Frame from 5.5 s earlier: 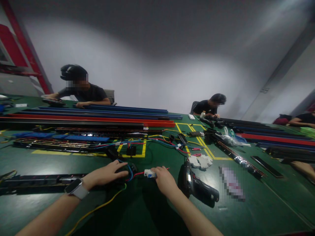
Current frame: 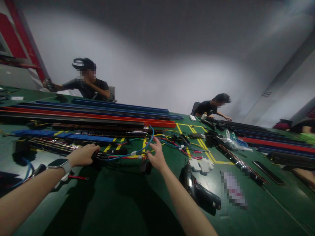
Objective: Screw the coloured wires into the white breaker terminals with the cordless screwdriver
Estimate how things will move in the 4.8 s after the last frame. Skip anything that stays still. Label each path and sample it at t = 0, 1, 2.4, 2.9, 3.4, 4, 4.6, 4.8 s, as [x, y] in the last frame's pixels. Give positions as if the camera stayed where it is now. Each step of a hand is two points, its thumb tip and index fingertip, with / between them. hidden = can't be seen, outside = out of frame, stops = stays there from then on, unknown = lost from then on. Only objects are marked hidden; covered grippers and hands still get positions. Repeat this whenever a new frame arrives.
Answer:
white circuit breaker: [195, 163] [195, 163] [195, 163] [193, 163] [195, 165] [191, 163] [185, 161] [184, 159]
copper-railed strip with coloured wires: [66, 148] [75, 150] [83, 152] [87, 152] [86, 153] [90, 154] [88, 152] [88, 152]
left hand: [92, 157]/[99, 151] [113, 162]/[116, 154] unknown
right hand: [148, 151]/[146, 142] [157, 174]/[159, 158] [159, 161]/[160, 156] [191, 161]/[190, 156] [194, 167]/[193, 160] unknown

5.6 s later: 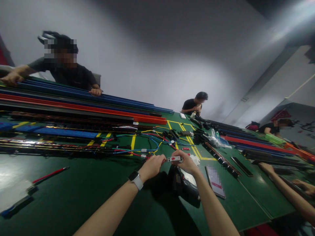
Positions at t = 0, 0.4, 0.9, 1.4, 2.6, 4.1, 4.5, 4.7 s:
black cordless screwdriver: [183, 184] [183, 184] [183, 184] [183, 183] [190, 199] [177, 192] stops
white circuit breaker: [175, 159] [174, 160] [170, 162] [168, 160] stops
right hand: [173, 163]/[174, 158] [171, 163]/[173, 159] [170, 166]/[169, 161] [181, 176]/[181, 158] [177, 203]/[176, 200] [167, 199]/[168, 185] [169, 197]/[171, 187] [169, 197]/[169, 191]

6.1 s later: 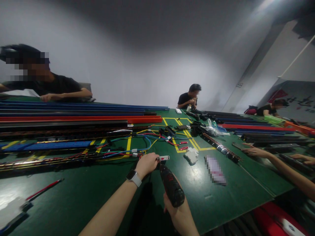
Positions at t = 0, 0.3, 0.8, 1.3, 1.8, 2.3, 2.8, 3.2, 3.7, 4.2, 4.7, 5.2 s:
right hand: [165, 192]/[172, 173] [165, 191]/[172, 173] [165, 191]/[170, 176] [164, 190]/[167, 178] [164, 190]/[166, 180] [164, 190]/[166, 179] [164, 191]/[165, 181] [164, 191]/[163, 184] [164, 190]/[162, 191] [163, 190]/[162, 188] [164, 190]/[162, 197] [163, 190]/[161, 196]

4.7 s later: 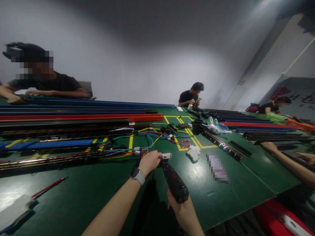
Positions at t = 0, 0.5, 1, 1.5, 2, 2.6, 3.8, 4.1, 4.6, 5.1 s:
right hand: [168, 188]/[166, 195] [167, 189]/[165, 194] [168, 188]/[166, 194] [167, 188]/[166, 198] [167, 188]/[166, 198] [167, 189]/[168, 196] [168, 188]/[166, 196] [167, 188]/[166, 195] [168, 188]/[165, 188] [168, 188]/[165, 195]

